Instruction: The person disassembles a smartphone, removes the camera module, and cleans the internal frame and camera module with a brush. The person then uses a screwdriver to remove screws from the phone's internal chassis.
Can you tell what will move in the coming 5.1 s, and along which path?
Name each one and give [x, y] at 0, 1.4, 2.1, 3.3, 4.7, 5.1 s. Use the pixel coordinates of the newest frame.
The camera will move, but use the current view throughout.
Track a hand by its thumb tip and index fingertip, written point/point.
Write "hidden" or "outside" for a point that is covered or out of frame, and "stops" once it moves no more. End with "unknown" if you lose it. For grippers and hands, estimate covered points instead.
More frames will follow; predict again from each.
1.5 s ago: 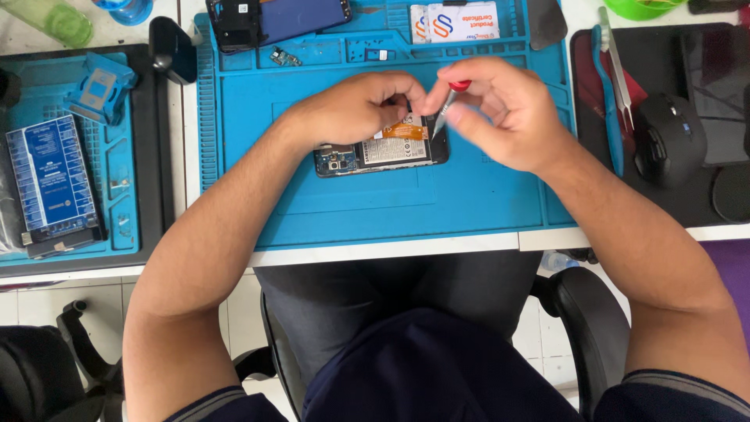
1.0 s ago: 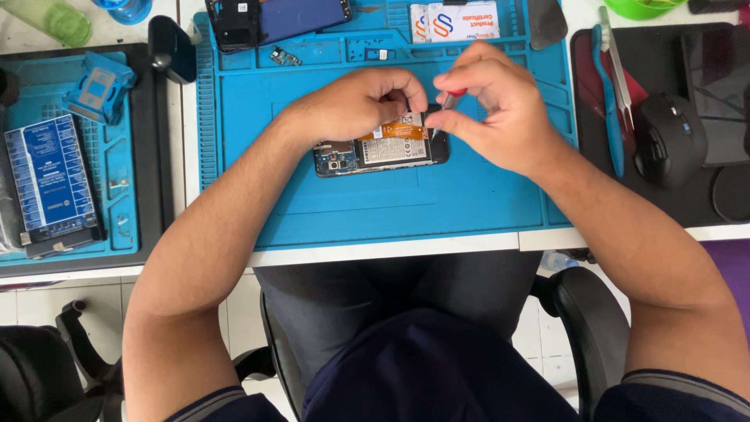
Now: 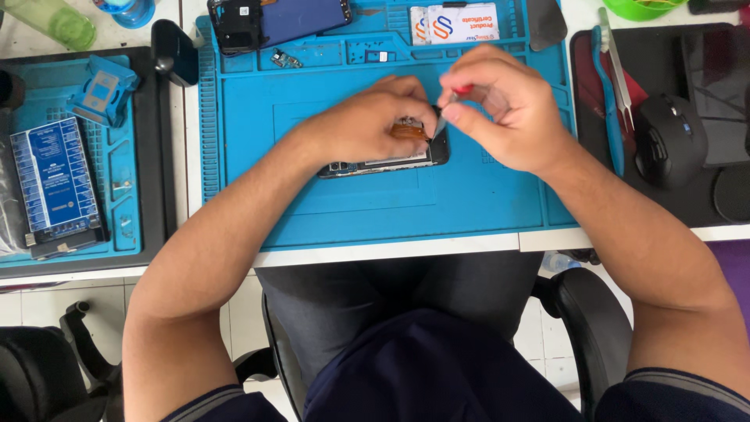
red-capped precision screwdriver: [446, 110] [441, 114] [484, 90] [455, 121] [464, 94] [450, 126]
left hand: [420, 151]/[427, 138] [426, 153]/[425, 139] [422, 146]/[425, 142] [422, 149]/[425, 138] [427, 143]/[429, 137] [393, 54]/[389, 62]
right hand: [452, 112]/[446, 82] [433, 127]/[433, 90] [468, 95]/[495, 46] [447, 122]/[454, 75] [458, 97]/[485, 46] [443, 130]/[445, 85]

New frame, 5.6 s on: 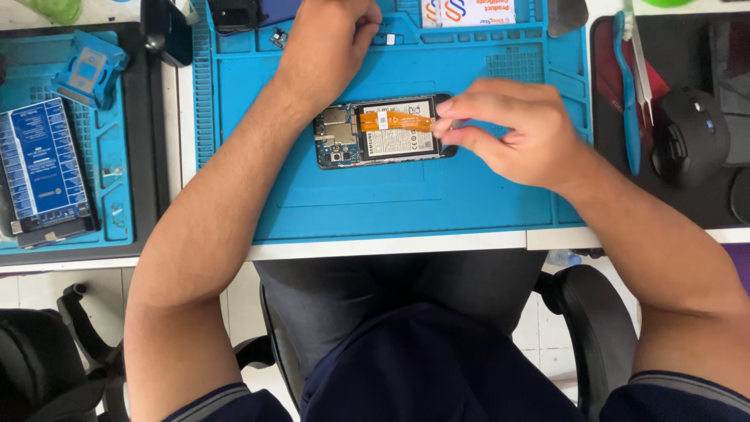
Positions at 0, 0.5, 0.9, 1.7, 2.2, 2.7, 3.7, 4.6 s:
red-capped precision screwdriver: [451, 127] [457, 123] [459, 124] [462, 114] [461, 120] [460, 117] [454, 125] [452, 124]
left hand: [371, 31]/[371, 24] [411, 98]/[425, 79] [430, 167]/[454, 82] [433, 160]/[445, 136] [396, 74]/[416, 66] [415, 132]/[435, 116] [437, 150]/[443, 130] [433, 147]/[443, 127]
right hand: [444, 137]/[443, 110] [456, 143]/[449, 105] [455, 141]/[454, 101] [461, 132]/[457, 97] [456, 123]/[451, 101] [463, 121]/[457, 96] [455, 134]/[451, 111] [458, 125]/[455, 106]

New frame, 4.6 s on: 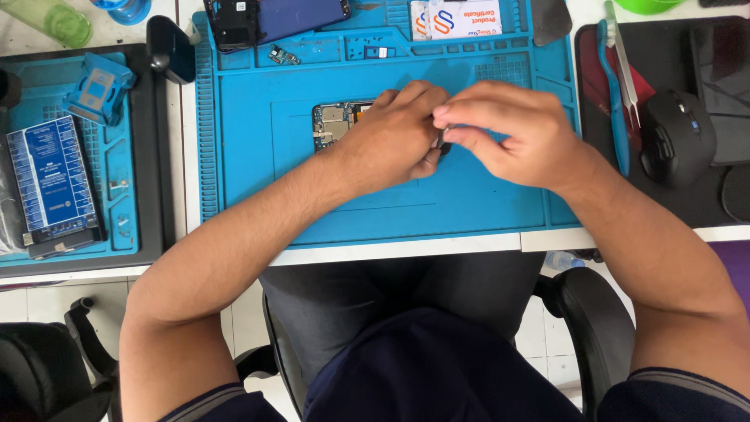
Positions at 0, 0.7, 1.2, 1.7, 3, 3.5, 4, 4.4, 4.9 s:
red-capped precision screwdriver: [443, 132] [501, 80] [486, 88] [463, 113] [459, 126] stops
left hand: [428, 155]/[436, 136] [436, 159]/[431, 147] [423, 136]/[426, 121] [369, 51]/[369, 29] [411, 120]/[421, 81] [407, 166]/[436, 100] stops
right hand: [448, 134]/[445, 115] [506, 79]/[526, 27] [488, 87]/[500, 41] [460, 108]/[456, 67] [463, 143]/[458, 115] [453, 138]/[449, 119] [462, 137]/[453, 113] [455, 144]/[455, 122] [465, 140]/[456, 114]

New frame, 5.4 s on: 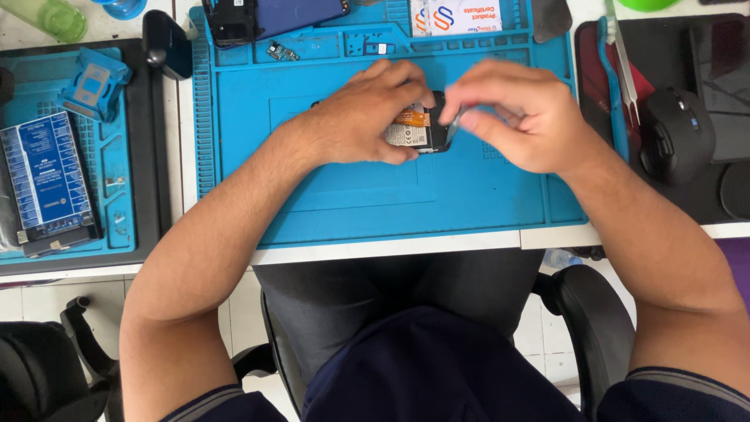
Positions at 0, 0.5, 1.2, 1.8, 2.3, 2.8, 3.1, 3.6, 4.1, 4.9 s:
red-capped precision screwdriver: [457, 121] [460, 112] [459, 117] [491, 96] [512, 74] [512, 69] [506, 70] [458, 110] [461, 107] [458, 115]
left hand: [405, 161]/[431, 104] [405, 162]/[424, 117] [432, 163]/[441, 144] [437, 152]/[436, 141] [437, 153]/[436, 143] [429, 164]/[428, 154] [428, 138]/[432, 131] [407, 105]/[428, 98] [413, 114]/[432, 107] [435, 154]/[436, 136]
right hand: [462, 123]/[447, 96] [456, 130]/[450, 97] [468, 114]/[450, 92] [492, 93]/[499, 56] [515, 71]/[533, 22] [519, 65]/[535, 12] [503, 75]/[516, 23] [458, 108]/[454, 67] [457, 112]/[455, 73] [463, 121]/[451, 96]

